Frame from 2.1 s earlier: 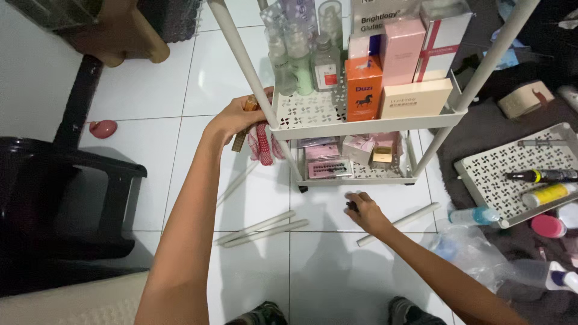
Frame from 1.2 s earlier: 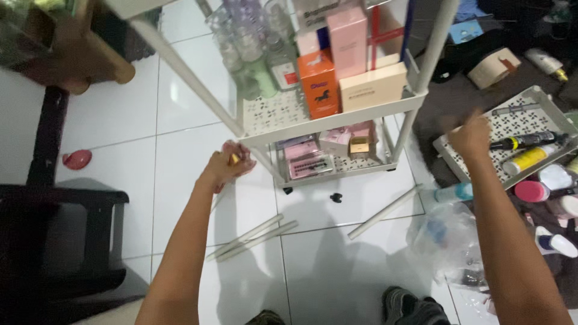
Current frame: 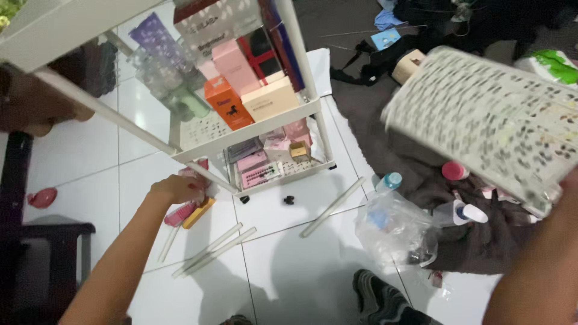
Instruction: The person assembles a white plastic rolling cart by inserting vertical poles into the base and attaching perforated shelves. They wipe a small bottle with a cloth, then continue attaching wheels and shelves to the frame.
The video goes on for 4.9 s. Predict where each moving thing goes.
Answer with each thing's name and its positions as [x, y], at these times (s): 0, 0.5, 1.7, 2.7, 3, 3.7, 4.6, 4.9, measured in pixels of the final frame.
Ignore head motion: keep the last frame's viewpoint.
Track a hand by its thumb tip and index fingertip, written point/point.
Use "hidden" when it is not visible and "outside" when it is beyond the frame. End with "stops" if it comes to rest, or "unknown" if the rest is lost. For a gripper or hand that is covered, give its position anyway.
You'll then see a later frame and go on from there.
white plastic rolling cart: [235, 113] [235, 113] hidden [234, 121] [242, 125] [266, 121] [277, 107] [289, 106]
loose white perforated shelf tray: [488, 122] [399, 170] [140, 161] [191, 160] [200, 163] [200, 161] [208, 159] [207, 157]
red and white checked cloth: [188, 194] [158, 211] stops
left hand: [203, 196]/[200, 191] [233, 207]/[260, 199] [91, 196]/[111, 196] [186, 184]/[181, 194] [194, 187]/[185, 198] [224, 198]/[183, 189] [223, 185]/[190, 165] [223, 181]/[190, 162]
right hand: [556, 112]/[554, 110] [476, 125]/[461, 122] unknown

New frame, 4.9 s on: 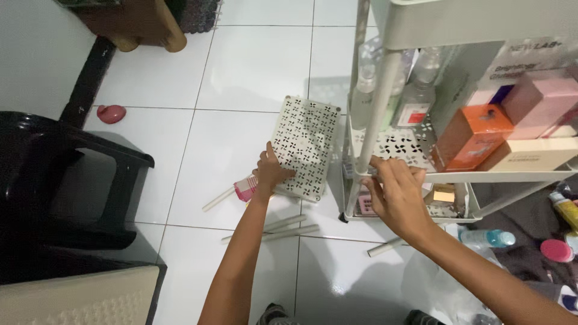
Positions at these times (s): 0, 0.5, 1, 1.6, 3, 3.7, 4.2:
white plastic rolling cart: [456, 140] [462, 139] [468, 139] [496, 133] [500, 121] [499, 111] [500, 112]
loose white perforated shelf tray: [304, 148] [297, 144] [297, 144] [297, 144] [334, 141] [375, 139] [375, 139]
red and white checked cloth: [245, 188] [245, 188] [245, 188] [245, 188] [245, 188] [292, 167] [286, 172]
left hand: [295, 174]/[268, 142] [352, 59]/[368, 60] [368, 64]/[378, 59] [372, 61]/[385, 53] [331, 177]/[296, 141] [292, 178]/[284, 170] [281, 162]/[279, 159]
right hand: [366, 182]/[369, 161] [366, 183]/[369, 162] [367, 188]/[377, 160] [397, 110]/[495, 28] [533, 116]/[538, 96] [488, 109]/outside [470, 119]/[569, 83]

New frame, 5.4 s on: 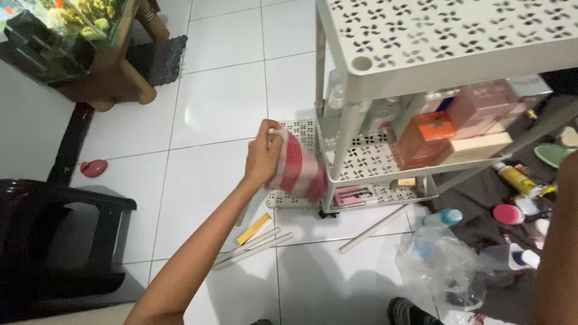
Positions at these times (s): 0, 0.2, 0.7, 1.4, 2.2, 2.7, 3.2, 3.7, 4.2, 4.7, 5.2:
white plastic rolling cart: [415, 131] [418, 130] [401, 130] [344, 119] [306, 122] stops
red and white checked cloth: [296, 167] hidden [368, 200] [289, 193] [356, 215] [351, 214] [534, 156] outside outside [541, 161] outside
yellow bottle with white cap: [517, 179] [517, 179] [517, 179] [517, 179] [517, 179] [517, 179] [527, 175] [536, 173] [456, 199] [441, 201] [572, 79]
white plastic pole: [246, 209] [242, 210] [237, 210] [231, 210] [258, 256] [319, 209] [348, 241] stops
left hand: [279, 133]/[278, 125] [323, 155]/[325, 150] [308, 146]/[309, 135] [255, 136]/[244, 118] [306, 201]/[303, 199] [324, 217]/[326, 211] [372, 222]/[373, 204] [456, 209]/[458, 201] [442, 209]/[443, 203] [430, 213]/[432, 199] [498, 174]/[477, 154]
right hand: outside/[571, 101] [537, 126]/[495, 121] [493, 128]/[471, 122] [440, 126]/[423, 125] [346, 213]/[344, 213] [338, 222]/[330, 223] [510, 158]/[510, 160] [515, 199]/[541, 194] [535, 192]/[564, 185] [427, 208]/[439, 197] [541, 128]/[560, 95]

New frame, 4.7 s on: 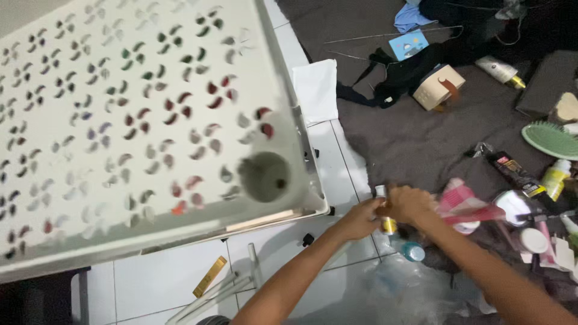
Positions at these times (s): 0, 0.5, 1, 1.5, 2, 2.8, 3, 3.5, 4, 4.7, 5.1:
red and white checked cloth: [465, 204] [503, 135] hidden hidden hidden hidden hidden hidden hidden hidden hidden
yellow bottle with white cap: [386, 212] [461, 137] hidden hidden hidden hidden hidden hidden hidden hidden hidden
left hand: [380, 220]/[386, 200] [400, 234]/[389, 190] unknown
right hand: [377, 213]/[396, 194] [452, 174]/[482, 122] unknown

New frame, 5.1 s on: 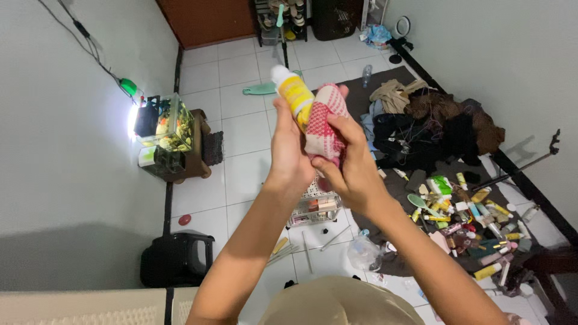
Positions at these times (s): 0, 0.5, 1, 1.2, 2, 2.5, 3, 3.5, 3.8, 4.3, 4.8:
red and white checked cloth: [326, 126] [352, 133] [330, 137] [298, 178] [310, 224] [297, 219] [310, 233] [430, 222] [407, 233] [365, 231] [333, 219]
yellow bottle with white cap: [295, 97] [315, 109] [300, 153] [273, 158] [255, 181] [277, 199] [296, 216] [407, 231] [377, 221] [347, 215] [306, 190]
left hand: [275, 97]/[328, 86] [308, 114]/[325, 108] [283, 146]/[305, 127] [255, 165]/[271, 131] [230, 182]/[250, 165] [287, 226]/[301, 213] [287, 224]/[307, 209] [422, 247]/[396, 217] [390, 225]/[371, 201] [351, 213]/[366, 201] [307, 184]/[314, 159]
right hand: [317, 161]/[337, 120] [343, 138]/[359, 118] [339, 135]/[347, 106] [296, 193]/[300, 154] [307, 220]/[306, 206] [300, 237]/[297, 207] [318, 243]/[315, 213] [431, 226]/[416, 225] [403, 234]/[398, 227] [366, 235]/[361, 203] [331, 213]/[322, 183]

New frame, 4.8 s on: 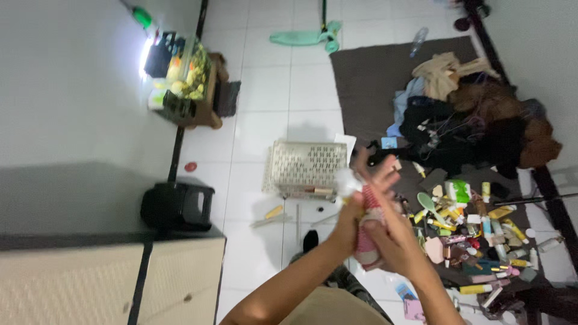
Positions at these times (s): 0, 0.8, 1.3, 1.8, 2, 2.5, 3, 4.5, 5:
red and white checked cloth: [370, 230] [314, 181] [312, 166] [347, 192] [349, 201] [361, 165] [396, 171] [388, 167] [408, 184]
yellow bottle with white cap: [350, 191] [296, 148] [315, 154] [337, 162] [339, 161] [355, 118] [350, 134] [343, 134] [346, 141]
left hand: [354, 190]/[368, 153] [287, 139]/[312, 115] [287, 155]/[317, 124] [342, 166]/[338, 131] [356, 165]/[352, 130] [345, 102]/[353, 104] [354, 139]/[351, 125] [350, 138]/[343, 128] [351, 147]/[347, 132]
right hand: [369, 223]/[369, 184] [315, 188]/[307, 146] [313, 173]/[310, 132] [345, 184]/[353, 157] [345, 200]/[357, 160] [360, 170]/[364, 149] [397, 165]/[403, 163] [389, 164]/[393, 162] [408, 181]/[411, 181]

